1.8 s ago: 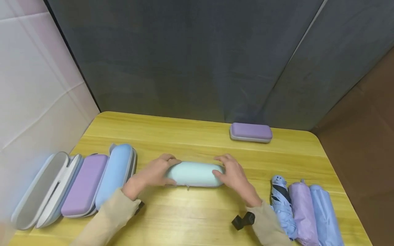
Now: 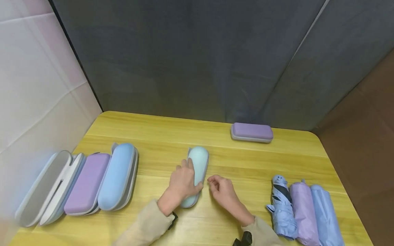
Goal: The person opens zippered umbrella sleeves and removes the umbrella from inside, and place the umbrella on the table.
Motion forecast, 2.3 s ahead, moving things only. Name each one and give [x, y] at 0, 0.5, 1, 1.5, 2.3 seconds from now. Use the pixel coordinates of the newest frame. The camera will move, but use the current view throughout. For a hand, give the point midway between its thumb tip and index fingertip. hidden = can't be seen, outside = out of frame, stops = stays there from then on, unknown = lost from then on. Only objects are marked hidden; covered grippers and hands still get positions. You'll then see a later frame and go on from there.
mint green zippered case: [195, 176] [193, 177] [188, 175] [186, 175] hidden
left hand: [187, 170] [184, 170] [174, 166] [173, 167] unknown
right hand: [201, 181] [197, 176] [190, 169] [186, 167] unknown

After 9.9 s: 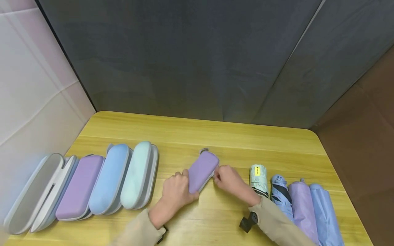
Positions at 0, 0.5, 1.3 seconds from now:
left hand: [182, 184] [186, 174] unknown

